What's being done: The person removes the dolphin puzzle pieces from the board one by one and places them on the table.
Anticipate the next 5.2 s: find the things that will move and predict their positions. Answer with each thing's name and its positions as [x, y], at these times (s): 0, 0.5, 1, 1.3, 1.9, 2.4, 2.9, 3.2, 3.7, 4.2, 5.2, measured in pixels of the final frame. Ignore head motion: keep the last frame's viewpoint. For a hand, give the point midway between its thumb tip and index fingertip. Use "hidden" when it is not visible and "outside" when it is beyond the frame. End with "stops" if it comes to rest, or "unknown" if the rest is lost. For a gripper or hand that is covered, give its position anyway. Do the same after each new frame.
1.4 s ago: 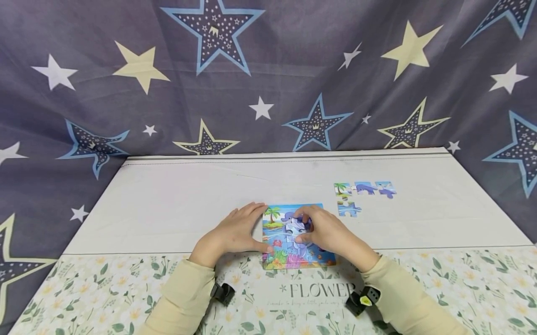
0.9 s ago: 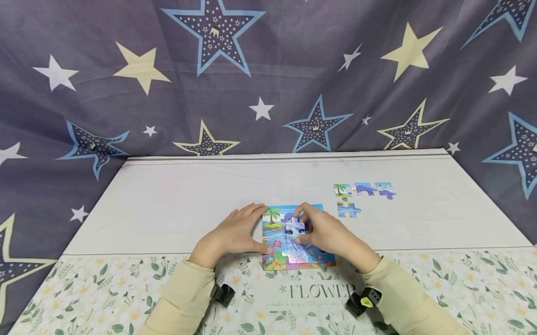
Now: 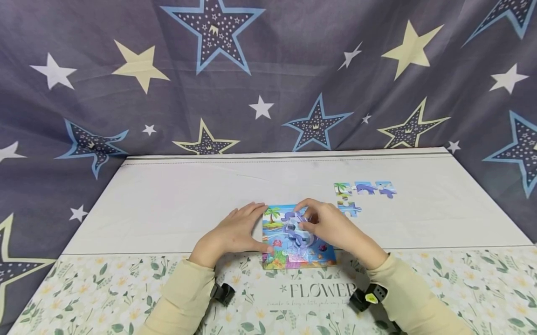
dolphin belly puzzle piece: [301, 229] [313, 224] [323, 221] [334, 216] [353, 207] [367, 207] [374, 207] [373, 206] [369, 207] stops
right hand: [291, 218] [303, 215] [318, 209] [329, 204] [348, 196] [360, 195] [365, 194] [364, 194] [361, 196] [363, 195] [343, 194]

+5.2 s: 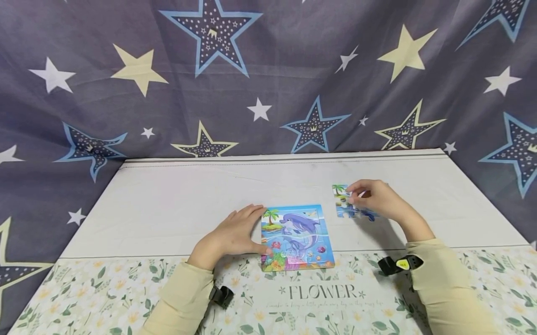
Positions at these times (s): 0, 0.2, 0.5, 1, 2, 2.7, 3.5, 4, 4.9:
blue sea puzzle piece: [315, 235] [315, 235] [315, 235] [315, 235] [313, 233] [313, 234] [312, 232] [312, 231] [336, 213]
right hand: [342, 196] [335, 198] [328, 202] [316, 210] [302, 232] [302, 232] [304, 231] [306, 229] [330, 208]

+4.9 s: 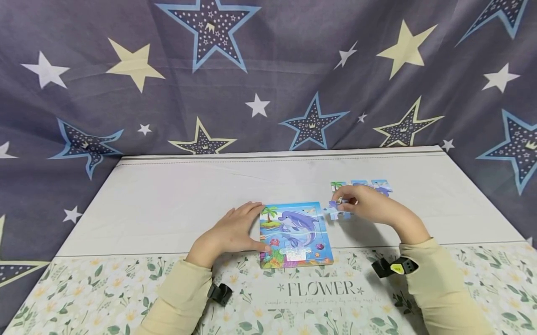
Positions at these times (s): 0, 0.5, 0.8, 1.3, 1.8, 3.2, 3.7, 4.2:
blue sea puzzle piece: [335, 210] [352, 202] [363, 200] [379, 201] [387, 203] [391, 206] stops
right hand: [329, 205] [347, 197] [356, 195] [370, 194] [377, 195] [382, 195] [362, 192] [336, 202]

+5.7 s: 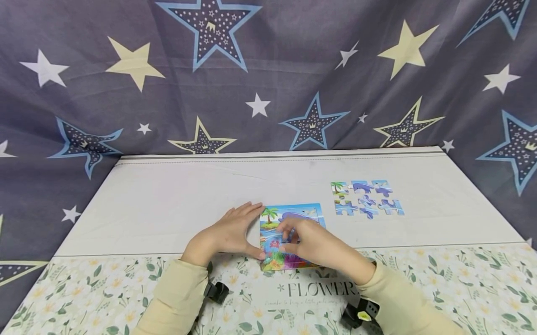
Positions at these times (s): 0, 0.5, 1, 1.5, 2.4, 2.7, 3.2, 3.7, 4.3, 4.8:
green seaweed and red fish puzzle piece: [275, 254] [275, 253] [276, 254] [275, 252] [276, 252] [275, 251] [275, 249] [283, 242] [309, 234] [330, 224]
right hand: [273, 240] [271, 248] [270, 249] [271, 249] [272, 239] [271, 239] [273, 239] [279, 232] [305, 223] [326, 214]

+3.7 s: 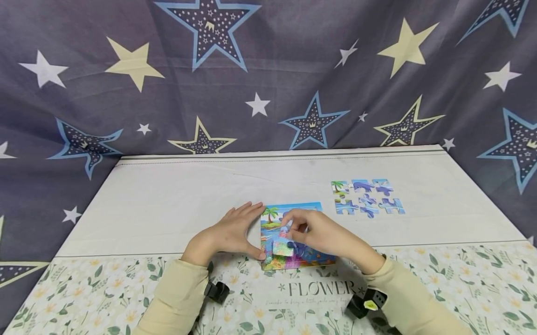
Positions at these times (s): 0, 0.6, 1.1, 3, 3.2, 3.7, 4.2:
green seaweed and red fish puzzle piece: [284, 242] [309, 233] [331, 223] [351, 223] stops
right hand: [279, 231] [306, 222] [326, 214] [340, 213] [335, 212] [314, 220] [297, 234]

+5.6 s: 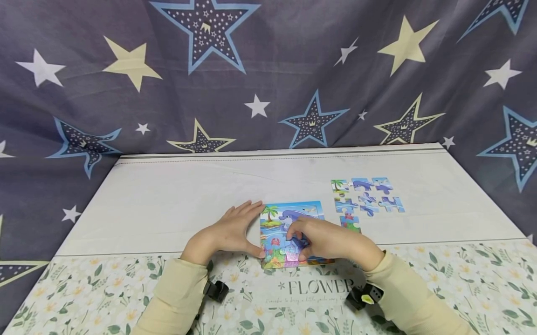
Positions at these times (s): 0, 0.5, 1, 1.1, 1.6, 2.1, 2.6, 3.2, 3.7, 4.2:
pink coral and dolphin tail puzzle piece: [293, 251] [293, 251] [294, 251] [294, 251] [295, 250] [312, 241] [333, 227] [356, 220] [368, 222] [374, 223]
right hand: [288, 249] [287, 249] [288, 247] [288, 245] [288, 243] [305, 232] [324, 221] [346, 215] [360, 216] [365, 217]

